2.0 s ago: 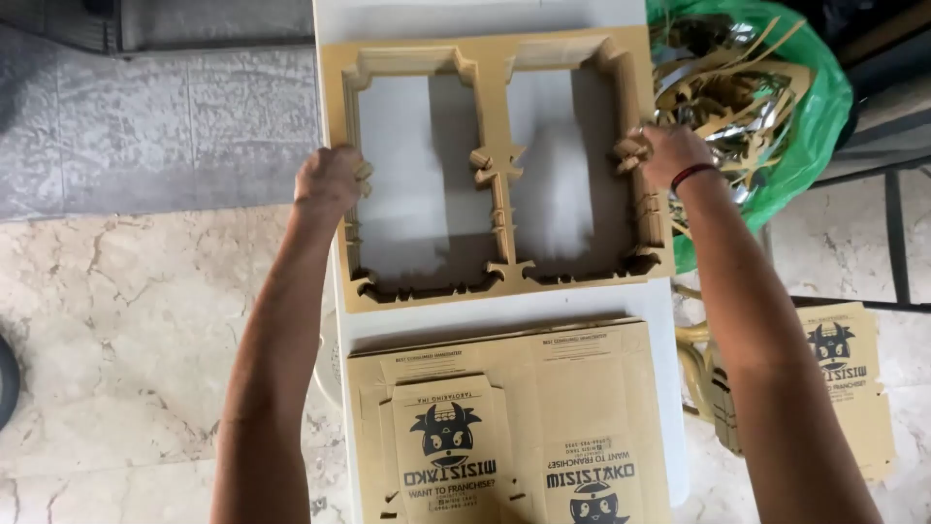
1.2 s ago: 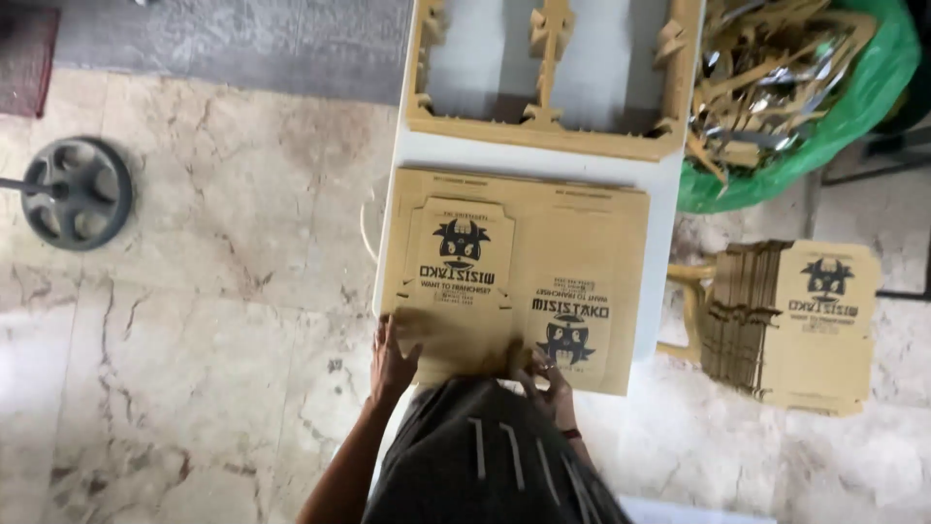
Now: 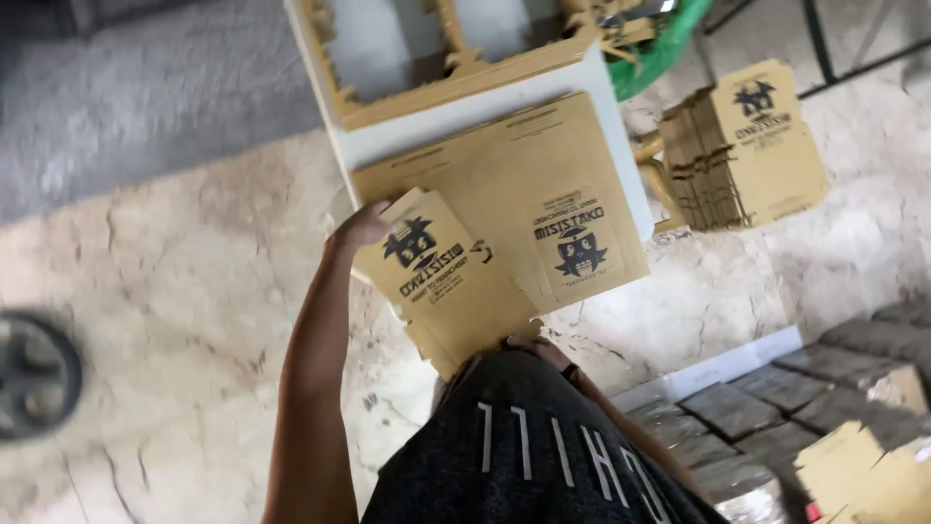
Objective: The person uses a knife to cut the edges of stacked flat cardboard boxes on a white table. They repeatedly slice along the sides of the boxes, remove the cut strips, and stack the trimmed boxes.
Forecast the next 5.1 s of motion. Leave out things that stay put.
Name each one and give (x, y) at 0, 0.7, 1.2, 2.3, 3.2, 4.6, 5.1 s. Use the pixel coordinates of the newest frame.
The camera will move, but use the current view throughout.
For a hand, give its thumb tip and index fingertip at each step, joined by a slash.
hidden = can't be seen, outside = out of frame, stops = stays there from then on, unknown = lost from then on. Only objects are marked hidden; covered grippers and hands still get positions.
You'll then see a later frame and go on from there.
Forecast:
bunch of trimmed printed box blanks: (447, 284) (638, 220) (767, 145) stops
bunch of die-cut cardboard sheets with two logos: (502, 221) (502, 221) (502, 221) (502, 221) (492, 225) (467, 261) (494, 247)
left hand: (400, 227)/(395, 206) (590, 152)/(598, 135) (749, 55)/(765, 44) (737, 106)/(741, 70) (413, 299)/(392, 288) (378, 345)/(378, 341) (424, 356)/(400, 341)
right hand: (513, 327)/(515, 325) (683, 281)/(684, 281) (804, 217)/(800, 223) (831, 195)/(839, 198) (629, 252)/(639, 244) (599, 319)/(607, 319) (622, 294)/(622, 291)

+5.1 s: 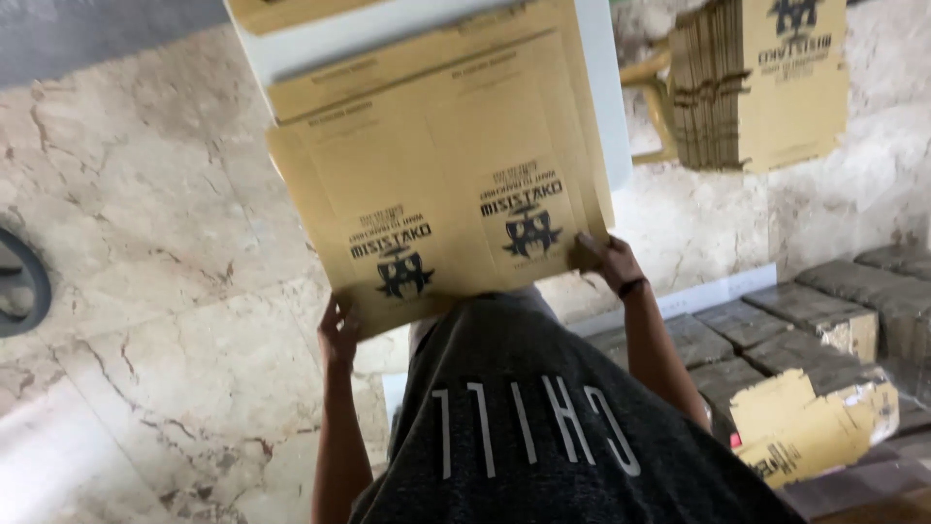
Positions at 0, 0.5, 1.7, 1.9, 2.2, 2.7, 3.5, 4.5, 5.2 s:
bunch of die-cut cardboard sheets with two logos: (439, 189) (495, 179) (498, 162) (512, 154) (498, 155) (489, 168) (462, 159) (475, 146) (451, 147)
left hand: (359, 306)/(336, 288) (498, 247)/(471, 212) (559, 237)/(577, 186) (561, 228)/(579, 188) (567, 247)/(575, 189) (564, 199)/(566, 134) (584, 161)/(524, 95) (556, 178)/(535, 109) (538, 168)/(540, 112)
right hand: (579, 245)/(582, 239) (577, 256)/(583, 261) (583, 241)/(574, 259) (585, 245)/(572, 263) (606, 235)/(598, 242) (582, 177)/(578, 202) (575, 175)/(568, 200) (592, 167)/(577, 190) (581, 128)/(583, 166)

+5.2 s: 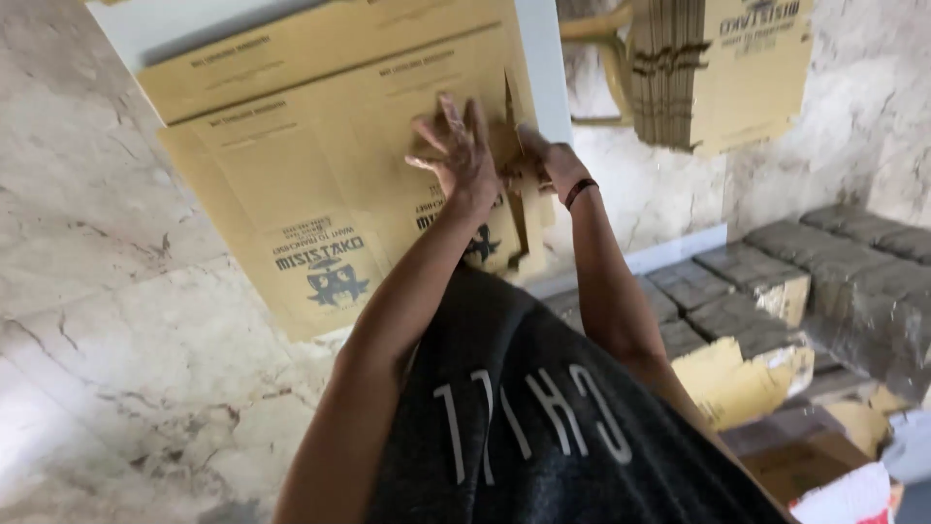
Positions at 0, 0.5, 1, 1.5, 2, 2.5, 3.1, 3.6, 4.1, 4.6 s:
bunch of die-cut cardboard sheets with two logos: (354, 178) (349, 188) (362, 182) (372, 167) (374, 186) (373, 187) (373, 173) (380, 185) (376, 174) (364, 181)
left hand: (474, 162)/(472, 101) (474, 169)/(499, 138) (462, 84)/(485, 36) (493, 64)/(484, 41) (498, 80)/(498, 67) (497, 77)/(493, 64) (436, 132)/(444, 78) (429, 152)/(452, 100) (414, 163)/(458, 97) (335, 204)/(331, 173)
right hand: (515, 126)/(522, 161) (499, 131)/(516, 169) (504, 65)/(506, 101) (512, 53)/(506, 79) (508, 61)/(507, 96) (495, 62)/(508, 101) (490, 17)/(510, 43) (446, 73)/(456, 105) (559, 45)/(549, 47) (493, 288)/(502, 281)

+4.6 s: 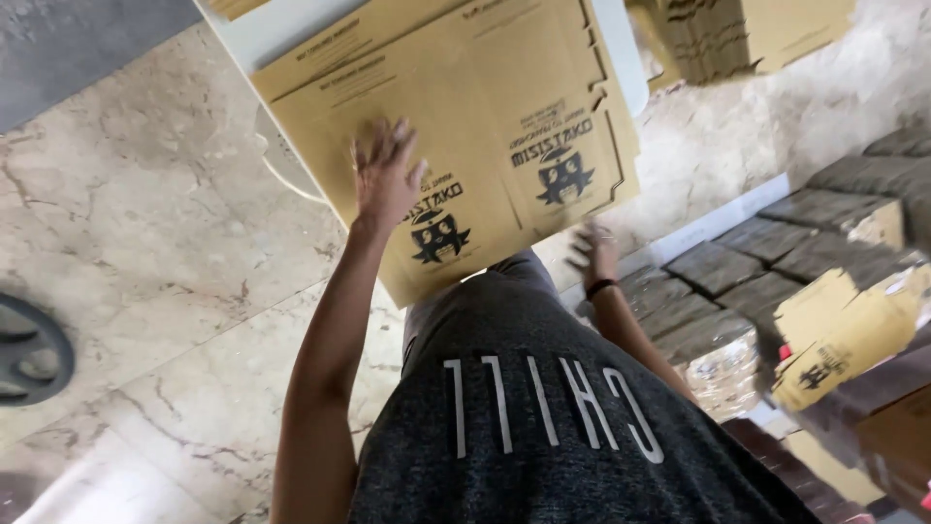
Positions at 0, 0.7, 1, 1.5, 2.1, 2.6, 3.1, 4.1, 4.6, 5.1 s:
bunch of die-cut cardboard sheets with two logos: (454, 128) (482, 142) (487, 140) (482, 152) (487, 148) (472, 120) (488, 119) (451, 128) (452, 119) (461, 121)
left hand: (428, 158)/(424, 125) (487, 233)/(477, 158) (491, 234)/(477, 157) (491, 236)/(476, 158) (472, 240)/(470, 160) (395, 244)/(401, 256) (392, 227)/(417, 238) (348, 230)/(379, 233) (392, 202)/(396, 216) (362, 202)/(390, 217)
right hand: (584, 231)/(588, 229) (497, 251)/(511, 258) (497, 248)/(511, 257) (483, 256)/(488, 268) (448, 274)/(444, 285) (442, 294)/(450, 291) (410, 225)/(444, 231) (372, 212)/(414, 210) (349, 207)/(397, 215) (362, 201)/(407, 206)

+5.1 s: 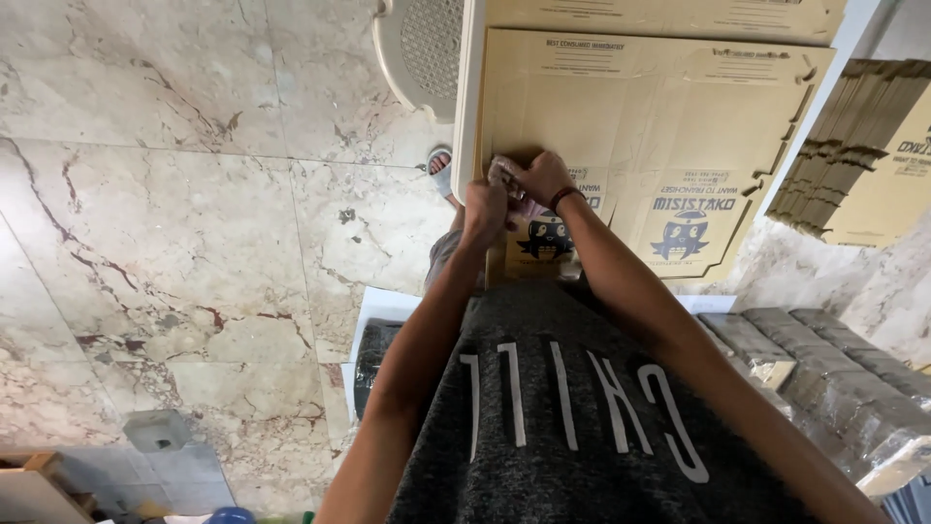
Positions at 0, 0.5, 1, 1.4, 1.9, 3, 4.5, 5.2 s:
left hand: (499, 167)/(509, 192) (495, 162)/(509, 195) (493, 160)/(514, 187) (526, 163)/(534, 189) (510, 182)/(524, 187) (500, 272)/(502, 266) (545, 214)/(543, 191) (590, 154)/(618, 84)
right hand: (492, 160)/(529, 191) (497, 164)/(528, 196) (494, 158)/(514, 200) (488, 135)/(510, 146) (495, 137)/(507, 158) (634, 224)/(642, 250) (611, 212)/(585, 226) (628, 204)/(611, 228)

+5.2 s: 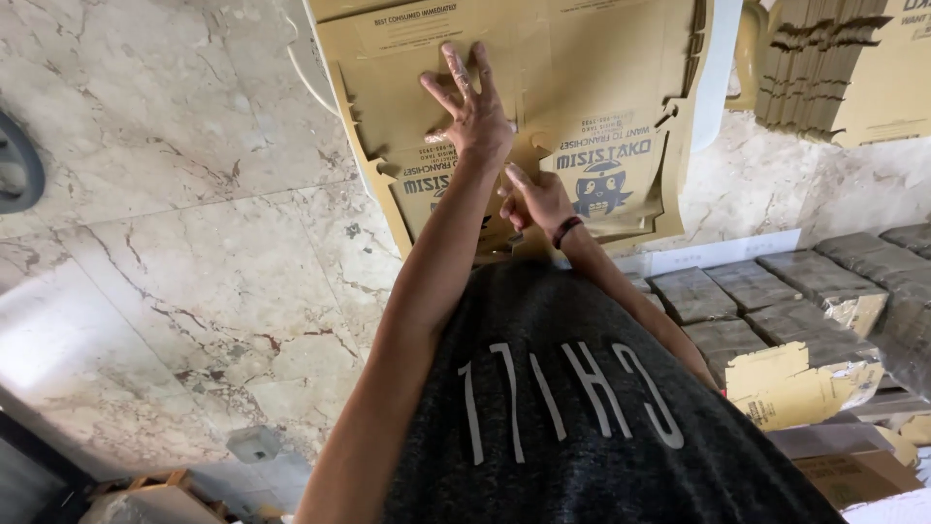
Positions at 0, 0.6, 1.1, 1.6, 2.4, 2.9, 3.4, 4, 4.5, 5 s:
left hand: (480, 124)/(476, 45) (481, 144)/(474, 60) (479, 141)/(471, 63) (460, 143)/(478, 66) (471, 282)/(466, 257) (508, 217)/(486, 231) (536, 150)/(541, 165) (528, 151)/(550, 172) (555, 134)/(564, 172) (531, 145)/(548, 168)
right hand: (509, 168)/(504, 197) (515, 155)/(502, 177) (514, 153)/(509, 192) (538, 150)/(524, 191) (518, 205)/(531, 202) (534, 237)/(558, 243) (543, 156)/(574, 176) (541, 146)/(568, 174) (529, 135)/(562, 140) (529, 135)/(557, 134)

